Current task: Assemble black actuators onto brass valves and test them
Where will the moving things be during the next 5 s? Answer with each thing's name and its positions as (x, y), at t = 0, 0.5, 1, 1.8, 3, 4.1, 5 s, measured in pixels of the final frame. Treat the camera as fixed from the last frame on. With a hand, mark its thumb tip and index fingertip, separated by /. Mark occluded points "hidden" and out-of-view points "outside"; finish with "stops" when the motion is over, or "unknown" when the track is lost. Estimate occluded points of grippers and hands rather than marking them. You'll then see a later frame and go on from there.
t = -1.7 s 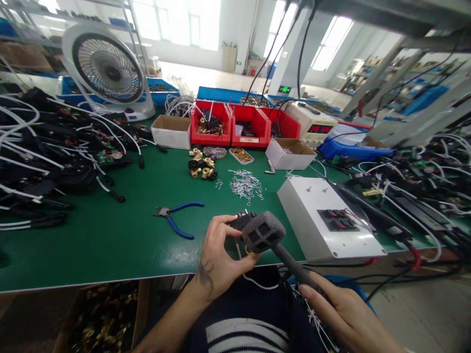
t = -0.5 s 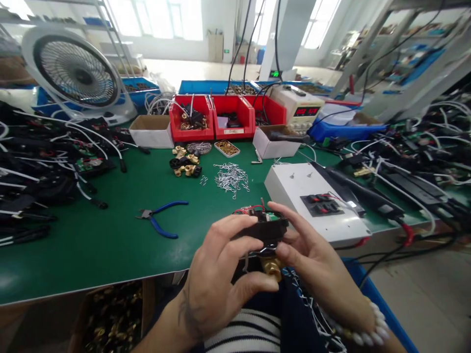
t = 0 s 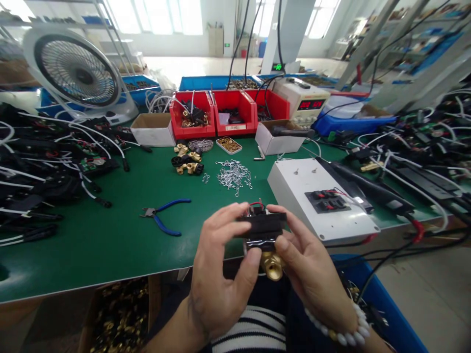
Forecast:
black actuator with brass valve: (264, 237) (250, 246) (257, 254) (259, 257) (258, 247) hidden (250, 237)
left hand: (250, 247)/(248, 224) (231, 224)/(250, 216) (234, 228)/(255, 227) (238, 233)/(260, 228) (277, 268)/(252, 223) unknown
right hand: (272, 234)/(268, 206) (301, 161)/(303, 151) (289, 168)/(290, 168) (289, 158)/(296, 171) (290, 162)/(295, 171) (288, 165)/(292, 169) (287, 166)/(291, 168)

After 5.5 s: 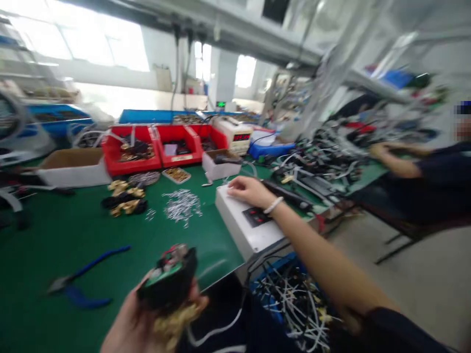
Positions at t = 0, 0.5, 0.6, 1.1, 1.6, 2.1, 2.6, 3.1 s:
black actuator with brass valve: (171, 289) (178, 280) (179, 279) (180, 279) (173, 284) (151, 297) (171, 274) (179, 272)

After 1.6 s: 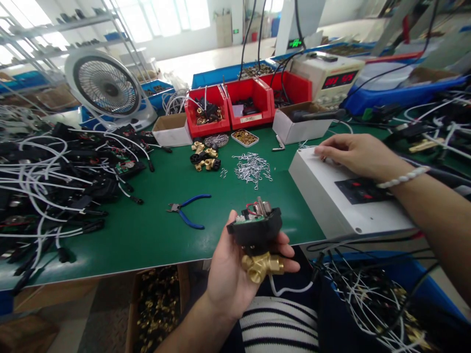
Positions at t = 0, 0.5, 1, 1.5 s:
black actuator with brass valve: (257, 238) (244, 242) (253, 229) (260, 229)
left hand: (237, 212)/(279, 225) (250, 226)/(273, 221) (234, 214)/(266, 210) (236, 217)/(270, 211)

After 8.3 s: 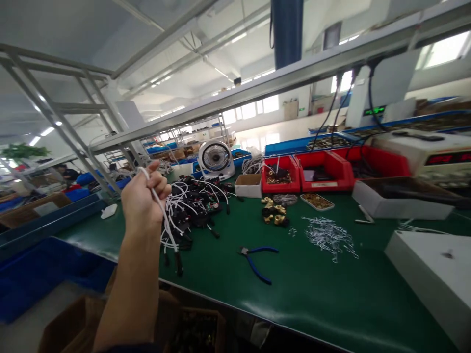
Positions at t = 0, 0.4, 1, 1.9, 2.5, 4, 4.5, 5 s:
black actuator with white cable: (163, 201) (300, 246) (300, 273) (308, 281) (316, 279) (305, 277) (300, 289) (352, 323)
left hand: (151, 167)/(161, 165) (270, 215)/(281, 216) (252, 280)/(267, 294) outside outside outside (305, 284)/(290, 270) outside/(342, 292)

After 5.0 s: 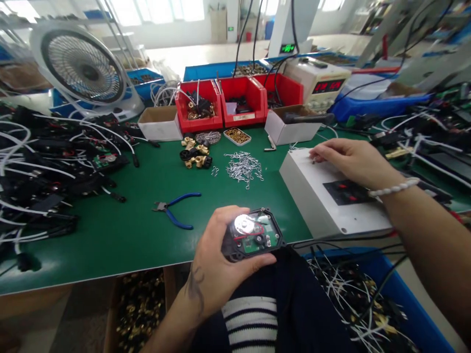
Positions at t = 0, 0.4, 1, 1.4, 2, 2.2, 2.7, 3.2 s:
black actuator with white cable: (252, 235) (267, 251) (269, 257) (273, 251) (237, 216) (232, 219) (232, 220) (228, 223)
bunch of brass valves: (197, 157) (197, 157) (197, 157) (197, 157) (197, 157) (190, 161) (180, 167) (173, 174)
left hand: (273, 257)/(247, 213) (291, 291)/(259, 223) (290, 292)/(263, 226) (295, 295)/(264, 216) (217, 160)/(213, 157) (215, 148)/(210, 138) (190, 163)/(190, 156) (199, 142)/(194, 134)
right hand: (314, 148)/(310, 160) (314, 144)/(313, 163) (332, 138)/(334, 130) (291, 290)/(280, 208) (239, 225)/(241, 201) (240, 221)/(239, 204) (241, 221)/(239, 210) (242, 221)/(241, 209)

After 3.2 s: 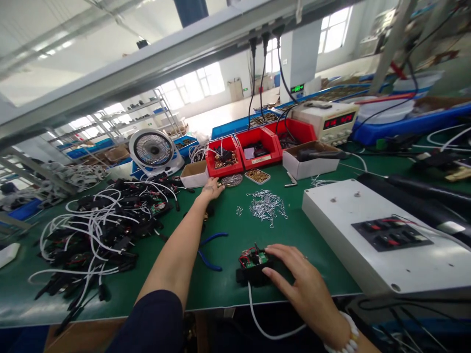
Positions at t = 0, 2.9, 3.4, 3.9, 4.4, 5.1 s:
black actuator with white cable: (254, 266) (237, 266) stops
blue-handled cutting pliers: (208, 250) (293, 306) (267, 300) (264, 293) (268, 295) (263, 292)
brass valve with black collar: (217, 186) (205, 285) (205, 296) (208, 299) (210, 291) (211, 297)
left hand: (224, 186)/(220, 180) (228, 305)/(212, 252) (238, 310)/(218, 271) (234, 294)/(221, 275) (240, 303)/(222, 269) (236, 300)/(226, 275)
right hand: (266, 265)/(265, 251) (254, 295)/outside (233, 290)/outside (231, 281)/outside (234, 285)/(242, 352) (227, 285)/(239, 348)

